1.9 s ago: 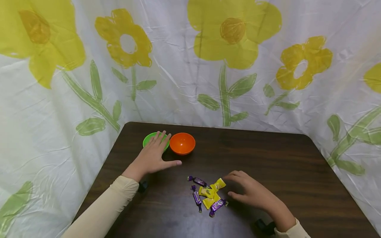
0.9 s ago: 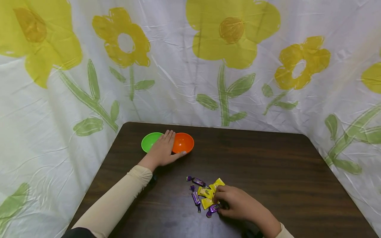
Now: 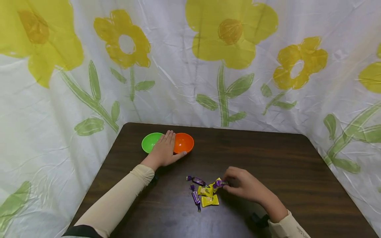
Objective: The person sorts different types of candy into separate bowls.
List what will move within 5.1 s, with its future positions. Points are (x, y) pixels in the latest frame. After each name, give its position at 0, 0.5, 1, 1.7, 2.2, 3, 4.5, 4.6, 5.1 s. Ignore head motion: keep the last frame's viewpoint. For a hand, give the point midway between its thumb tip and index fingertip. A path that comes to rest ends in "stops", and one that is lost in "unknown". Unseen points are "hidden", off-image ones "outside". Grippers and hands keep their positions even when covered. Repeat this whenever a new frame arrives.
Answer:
purple wrapped candy: (219, 184) (207, 152) (190, 140) (181, 148) stops
purple wrapped candy: (198, 181) (198, 181) (198, 181) (198, 181) (198, 181) (196, 181) (185, 143) (181, 146) (181, 146)
right hand: (220, 187) (207, 155) (190, 143) (192, 146) (197, 172) (195, 182) (184, 142) (184, 142) (187, 156)

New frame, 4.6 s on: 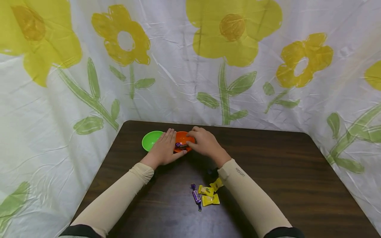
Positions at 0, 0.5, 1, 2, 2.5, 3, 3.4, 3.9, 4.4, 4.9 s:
purple wrapped candy: (196, 197) (196, 197) (196, 197) (190, 197) (184, 191) (193, 155) (190, 143) (185, 147) stops
right hand: (184, 141) (187, 155) (194, 184) (191, 201) (183, 195) (193, 160) (189, 145) (184, 142) (197, 159) (214, 187)

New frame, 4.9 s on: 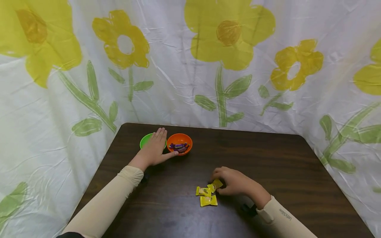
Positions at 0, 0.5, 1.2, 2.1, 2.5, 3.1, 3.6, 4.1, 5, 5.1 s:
yellow wrapped candy: (215, 186) (216, 187) (217, 187) (199, 160) (173, 146) (154, 148) stops
left hand: (170, 141) (157, 141) (150, 142) unknown
right hand: (211, 187) (213, 189) (213, 189) (196, 162) (171, 148) (156, 140) (173, 151) (191, 179) (204, 203) (204, 204)

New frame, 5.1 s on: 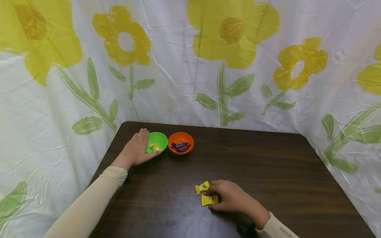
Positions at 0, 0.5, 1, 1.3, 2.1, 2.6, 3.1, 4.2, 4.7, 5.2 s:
yellow wrapped candy: (210, 200) (207, 184) (189, 157) (177, 147) (153, 146) stops
yellow wrapped candy: (202, 188) (202, 188) (202, 188) (202, 188) (202, 188) (202, 188) (203, 188) (203, 189) (193, 173) (174, 149)
right hand: (206, 203) (203, 187) (185, 160) (173, 150) (160, 145) (178, 165) (197, 190) (199, 191) (189, 176) (170, 151)

